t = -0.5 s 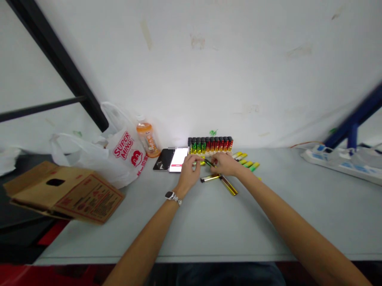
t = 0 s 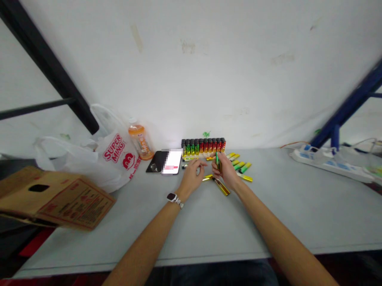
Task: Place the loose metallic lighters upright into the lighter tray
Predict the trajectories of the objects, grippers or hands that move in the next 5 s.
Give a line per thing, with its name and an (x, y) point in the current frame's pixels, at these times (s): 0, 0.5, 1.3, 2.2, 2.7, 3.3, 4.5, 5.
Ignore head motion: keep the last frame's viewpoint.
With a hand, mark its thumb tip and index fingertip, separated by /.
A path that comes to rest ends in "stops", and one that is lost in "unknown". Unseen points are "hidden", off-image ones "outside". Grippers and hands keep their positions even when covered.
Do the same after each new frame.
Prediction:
green and gold lighter: (217, 161) (219, 166) (218, 166) (209, 156) (202, 148) stops
silver and gold lighter: (208, 178) (208, 178) (208, 178) (208, 178) (205, 177) (201, 178) (204, 167) (203, 167)
left hand: (202, 167)/(207, 167) (203, 171)/(208, 172) (204, 173)/(209, 174) (206, 174)/(209, 176) (208, 176)/(209, 176) (205, 179)/(206, 177) (208, 167)/(205, 166) (210, 168)/(207, 175)
right hand: (217, 152)/(212, 157) (220, 157)/(217, 170) (219, 156)/(217, 170) (205, 156)/(207, 155) (202, 147)/(200, 144) (202, 147)/(200, 145) (211, 170)/(209, 170) (213, 168)/(214, 175)

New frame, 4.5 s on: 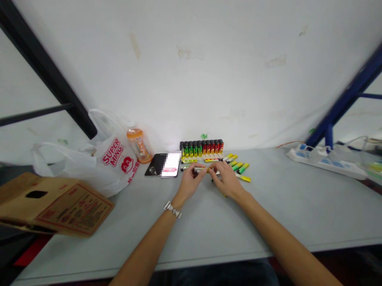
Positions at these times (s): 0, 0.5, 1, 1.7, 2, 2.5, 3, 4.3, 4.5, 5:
silver and gold lighter: (202, 168) (202, 168) (202, 174) (201, 174) (201, 175) (202, 175) (208, 152) (205, 149) stops
silver and gold lighter: (216, 172) (216, 172) (216, 172) (216, 172) (216, 172) (216, 172) (216, 172) (216, 172) (221, 172) (221, 162)
left hand: (207, 168)/(204, 168) (209, 169)/(206, 176) (201, 167)/(203, 182) (199, 164)/(202, 183) (200, 168)/(202, 182) (191, 164)/(203, 182) (195, 164)/(206, 175) (196, 164)/(206, 179) (197, 164)/(207, 179) (197, 158)/(206, 173)
right hand: (210, 171)/(208, 171) (211, 170)/(213, 176) (211, 171)/(213, 179) (211, 171)/(212, 180) (211, 171)/(213, 180) (202, 177)/(204, 175) (208, 149)/(210, 146) (219, 166)/(210, 160) (225, 176)/(218, 172) (215, 161)/(215, 162)

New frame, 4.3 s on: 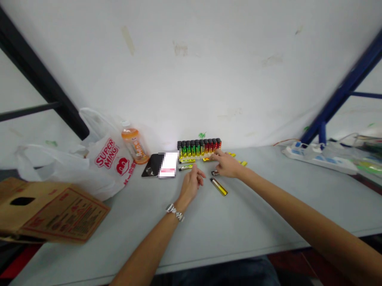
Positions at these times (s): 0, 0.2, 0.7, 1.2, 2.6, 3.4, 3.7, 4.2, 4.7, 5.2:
silver and gold lighter: (216, 172) (220, 171) (220, 161) (218, 164) (221, 164) (218, 165) (213, 156) (207, 148) stops
right hand: (217, 166)/(209, 159) (223, 175)/(217, 171) (213, 161)/(214, 162) (213, 161)/(212, 167) (215, 164)/(220, 173) (213, 165)/(213, 164) (211, 156)/(212, 153) (207, 147)/(206, 146) (207, 147)/(206, 147) (210, 168)/(213, 164)

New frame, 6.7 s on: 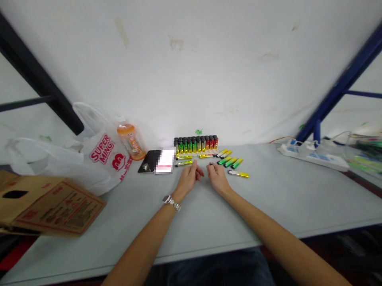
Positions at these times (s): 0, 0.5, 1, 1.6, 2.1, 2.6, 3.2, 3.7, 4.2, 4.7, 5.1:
silver and gold lighter: (211, 165) (210, 166) (211, 165) (210, 163) (211, 147) (208, 145) stops
silver and gold lighter: (239, 173) (239, 173) (239, 173) (239, 173) (239, 173) (239, 173) (239, 173) (255, 169) (231, 168) (207, 166) (203, 166)
left hand: (196, 159)/(203, 176) (197, 160)/(203, 176) (196, 159)/(204, 176) (196, 160)/(203, 176) (197, 160)/(203, 176) (197, 160)/(203, 176) (202, 163)/(204, 175) (229, 170)/(232, 166) (219, 172)/(221, 169) (207, 160)/(206, 161) (202, 156)/(210, 169)
right hand: (208, 165)/(210, 175) (205, 163)/(209, 174) (207, 167)/(208, 173) (205, 163)/(204, 162) (211, 147)/(211, 143) (209, 143)/(209, 143) (219, 152)/(216, 142) (239, 173)/(236, 171) (224, 174)/(221, 171) (208, 167)/(211, 168) (211, 168)/(213, 172)

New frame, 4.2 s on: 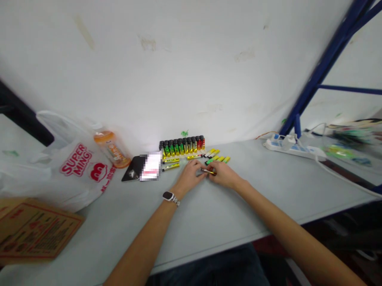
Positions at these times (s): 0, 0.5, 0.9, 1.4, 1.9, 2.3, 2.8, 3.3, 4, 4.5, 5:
silver and gold lighter: (208, 171) (186, 171) (181, 171) (183, 172) (182, 172) (185, 172) (186, 173) (199, 146) stops
green and gold lighter: (211, 160) (211, 160) (211, 160) (211, 160) (211, 160) (211, 160) (211, 160) (211, 160) (211, 160) (210, 160) (200, 157)
left hand: (206, 174)/(207, 170) (191, 162)/(192, 164) (185, 159)/(195, 172) (186, 161)/(192, 175) (182, 159)/(194, 176) (187, 164)/(192, 177) (182, 159)/(196, 177) (190, 160)/(197, 170) (188, 161)/(195, 170) (189, 163)/(195, 171) (186, 160)/(192, 170)
right hand: (211, 175)/(207, 173) (193, 170)/(197, 171) (196, 171)/(199, 175) (195, 174)/(198, 178) (195, 174)/(198, 179) (194, 174)/(198, 179) (190, 171)/(192, 168) (202, 143)/(201, 142) (200, 144)/(197, 142) (211, 164)/(206, 158) (197, 159)/(196, 157)

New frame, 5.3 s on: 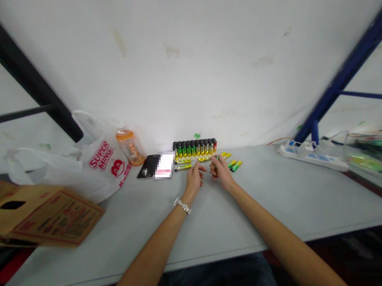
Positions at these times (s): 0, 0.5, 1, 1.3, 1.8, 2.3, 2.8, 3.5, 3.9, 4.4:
green and gold lighter: (216, 162) (216, 166) (215, 166) (216, 166) (216, 156) (217, 149) (215, 147) stops
left hand: (198, 159)/(205, 171) (200, 160)/(207, 172) (201, 160)/(208, 173) (201, 161)/(208, 173) (201, 159)/(208, 172) (203, 160)/(209, 173) (202, 160)/(209, 173) (198, 159)/(204, 171) (198, 159)/(204, 171) (190, 156)/(197, 167)
right hand: (212, 157)/(211, 161) (211, 167)/(212, 174) stops

